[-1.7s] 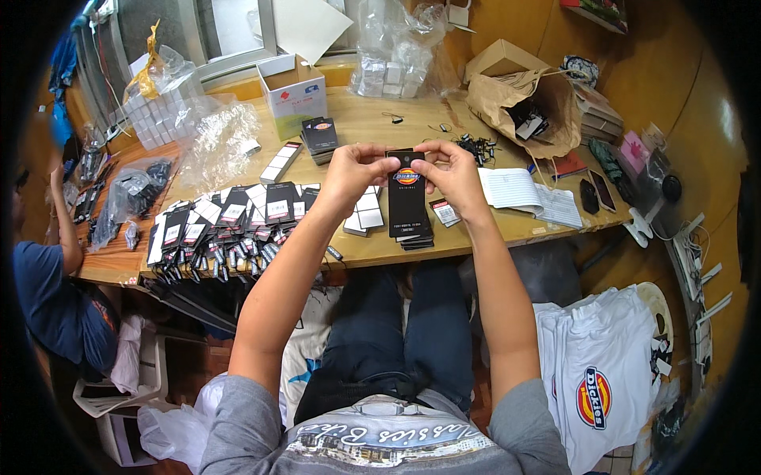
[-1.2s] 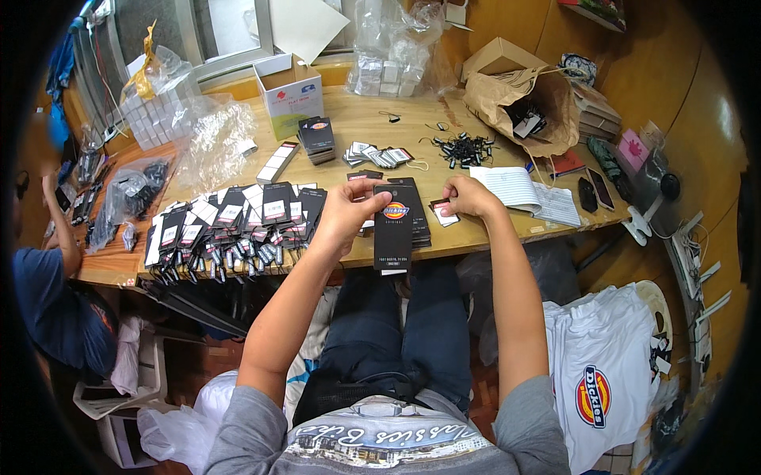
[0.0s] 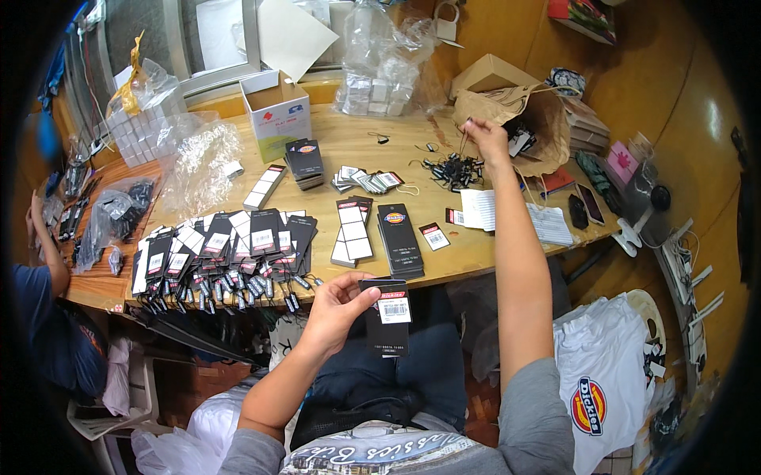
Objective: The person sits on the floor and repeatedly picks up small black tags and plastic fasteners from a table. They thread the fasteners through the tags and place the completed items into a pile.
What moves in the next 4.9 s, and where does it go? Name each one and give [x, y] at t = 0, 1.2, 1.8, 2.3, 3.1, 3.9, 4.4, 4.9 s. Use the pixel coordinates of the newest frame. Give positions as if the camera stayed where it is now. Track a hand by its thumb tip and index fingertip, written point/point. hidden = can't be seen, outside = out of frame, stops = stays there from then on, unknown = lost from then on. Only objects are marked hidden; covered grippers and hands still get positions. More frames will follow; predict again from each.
black Dickies hang tag: [385, 318] [391, 361] [382, 375] [378, 372] [379, 369] [374, 336] [388, 346] [394, 343]
small barcode tag: [394, 308] [412, 339] [388, 353] [384, 354] [384, 348] [384, 342] hidden hidden
black string fastener: [463, 142] [409, 306] [397, 326] [399, 345] [436, 324] hidden hidden hidden
left hand: [377, 292]/[376, 279] [399, 320]/[406, 310] [370, 337]/[383, 333] [366, 342]/[376, 332] [367, 338]/[371, 327] [380, 335]/[367, 326] [387, 350]/[380, 344] [387, 351]/[393, 332]
right hand: [467, 124]/[467, 120] [416, 312]/[415, 297] [423, 337]/[425, 319] [403, 353]/[397, 340] [460, 319]/[461, 314] [399, 342]/[403, 339] [399, 349]/[405, 349] [408, 338]/[412, 336]

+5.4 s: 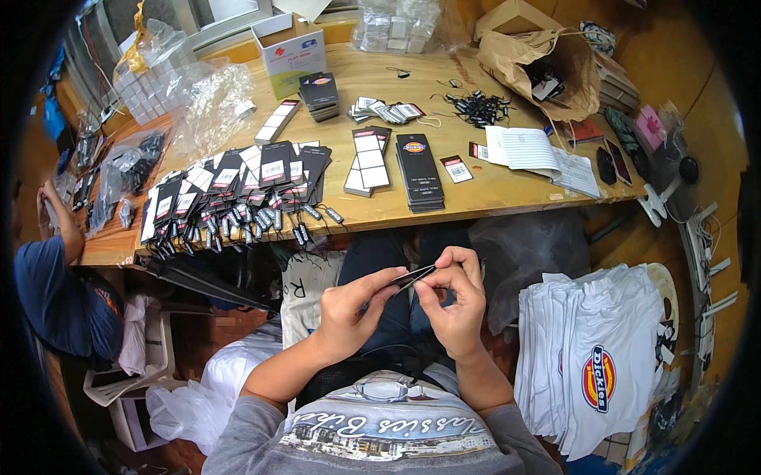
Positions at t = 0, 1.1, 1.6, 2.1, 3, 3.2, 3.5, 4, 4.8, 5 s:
black Dickies hang tag: [410, 279] [407, 285] [413, 297] [393, 306] [397, 302] [407, 313] [394, 304] [393, 306] [391, 311] [391, 312]
black string fastener: hidden hidden hidden hidden [437, 290] [450, 287] [419, 291] [427, 287] [416, 289] [416, 292]
left hand: [389, 290]/[397, 268] [386, 288]/[390, 277] [394, 300]/[405, 292] [401, 296]/[399, 290] [350, 260]/[349, 262] [361, 265]/[358, 267] [382, 273]/[376, 277] [374, 268]/[383, 267] [403, 292]/[403, 266] [402, 294]/[404, 258]
right hand: [417, 286]/[426, 285] [411, 288]/[422, 288] [416, 289]/[424, 285] [402, 296]/[412, 293] [436, 295]/[433, 285] [440, 292]/[438, 270] [410, 296]/[409, 270] [440, 279]/[431, 278] [428, 282]/[423, 278] [426, 284]/[422, 281]

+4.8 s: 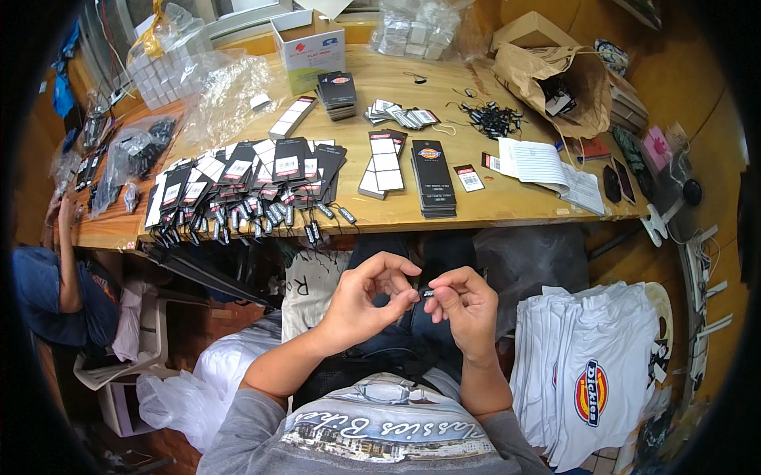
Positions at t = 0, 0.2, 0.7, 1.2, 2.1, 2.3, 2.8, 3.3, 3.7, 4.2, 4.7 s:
black Dickies hang tag: [400, 314] [399, 315] [398, 310] [313, 284] [283, 158] hidden hidden hidden hidden hidden hidden
black string fastener: [426, 293] [426, 296] [407, 315] [336, 298] hidden hidden hidden hidden hidden hidden hidden
black Dickies hang tag: [434, 177] [434, 177] [434, 177] [434, 177] [434, 177] [434, 177] [437, 151] [422, 177] [414, 215] [421, 213] [406, 213]
long white-label tag: [386, 162] [386, 162] [386, 162] [386, 162] [386, 162] [386, 162] [387, 146] [421, 223] [406, 265] [432, 264] hidden
small barcode tag: [468, 178] [468, 178] [468, 178] [468, 178] [468, 178] [468, 178] [468, 178] [468, 178] [483, 202] [481, 178] [409, 203]
left hand: [413, 295]/[415, 270] [413, 297]/[416, 262] [401, 315]/[418, 268] [313, 287]/[317, 275] [258, 155]/[272, 145] [376, 157]/[366, 120] [384, 131]/[372, 111] [412, 152]/[405, 134] [410, 189]/[409, 179] [410, 191]/[407, 184] [398, 193]/[394, 185]
right hand: [438, 286]/[433, 283] [436, 289]/[432, 285] [416, 307]/[414, 302] [339, 303]/[334, 285] [405, 189]/[405, 165] [441, 182]/[431, 133] [433, 145]/[439, 119] [466, 169]/[465, 151] [487, 222]/[490, 209] [480, 190]/[475, 176] [467, 132]/[465, 129]

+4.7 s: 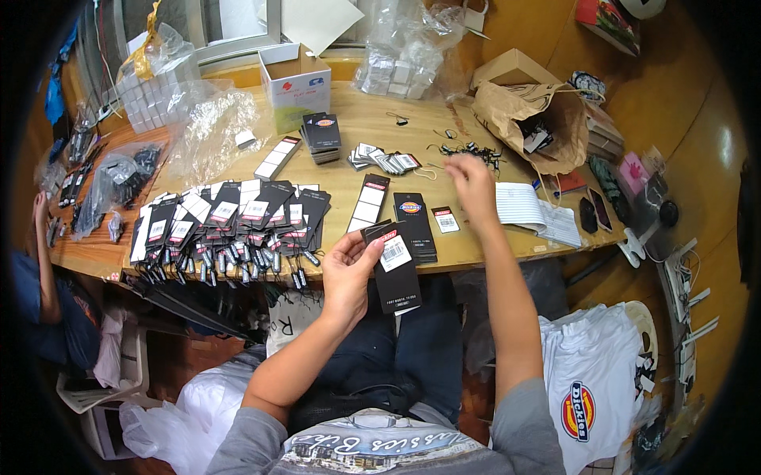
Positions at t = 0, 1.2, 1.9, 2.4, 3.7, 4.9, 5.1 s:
black Dickies hang tag: [392, 268] [449, 261] [412, 368] [391, 364] [387, 330] [405, 338] [394, 351]
small barcode tag: [392, 251] [446, 216] [413, 343] [385, 341] [399, 329] [399, 342] [400, 344]
black string fastener: hidden [465, 142] [385, 295] [398, 326] hidden hidden hidden
left hand: [382, 242]/[378, 234] [432, 201]/[437, 195] [400, 329]/[412, 322] [369, 331]/[378, 328] [393, 325]/[380, 318] [391, 342]/[395, 328] [381, 332]/[392, 321]
right hand: [448, 178]/[446, 175] [514, 51]/[506, 51] [396, 329]/[388, 316] [445, 333]/[445, 327] [408, 326]/[419, 325] [402, 332]/[418, 332] [404, 336]/[420, 333]

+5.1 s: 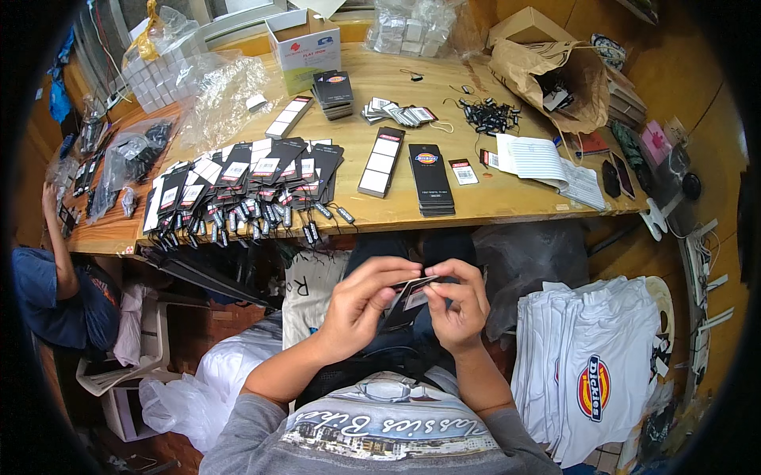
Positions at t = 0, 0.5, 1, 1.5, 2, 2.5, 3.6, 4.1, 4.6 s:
black Dickies hang tag: [405, 303] [420, 302] [402, 314] [390, 290] [376, 312] [401, 317] [402, 319] [343, 343] [228, 139]
small barcode tag: [414, 298] [406, 294] [399, 290] [392, 286] hidden hidden hidden hidden hidden
black string fastener: hidden hidden hidden [409, 298] [446, 291] [427, 288] [427, 298] [406, 304] hidden
left hand: [395, 286]/[406, 273] [404, 302]/[413, 295] [409, 306]/[412, 296] [377, 264]/[379, 266] [371, 264]/[380, 260] [416, 290]/[418, 274] [419, 296]/[421, 263] [369, 334]/[399, 312] [222, 156]/[224, 148]
right hand: [419, 291]/[436, 288] [416, 310]/[429, 313] [409, 309]/[422, 311] [414, 308]/[423, 300] [448, 296]/[446, 287] [436, 289]/[433, 279] [432, 292]/[430, 286] [409, 297]/[406, 291] [298, 253]/[293, 243]

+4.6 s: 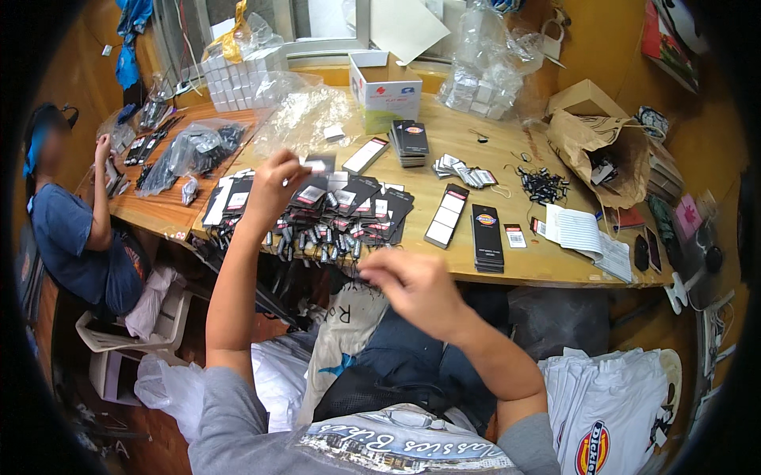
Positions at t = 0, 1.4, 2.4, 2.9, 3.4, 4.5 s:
black Dickies hang tag: [486, 236] [490, 211] [475, 281] [469, 290] [531, 252] [456, 329]
long white-label tag: [447, 215] [478, 253] [481, 323] [472, 326] hidden [471, 352]
small barcode tag: [515, 236] [515, 236] [474, 272] [470, 286] [536, 250] [462, 322]
black string fastener: hidden hidden hidden [551, 172] [537, 206] [502, 316]
left hand: [303, 179]/[307, 172] [485, 187]/[479, 179] [465, 261]/[455, 252] [463, 274]/[462, 272] [524, 245]/[525, 236] [458, 312]/[451, 307]
right hand: [373, 283]/[370, 273] [503, 181]/[502, 175] [518, 258]/[510, 251] [552, 162]/[549, 163] [557, 178]/[544, 175] [520, 310]/[522, 298]

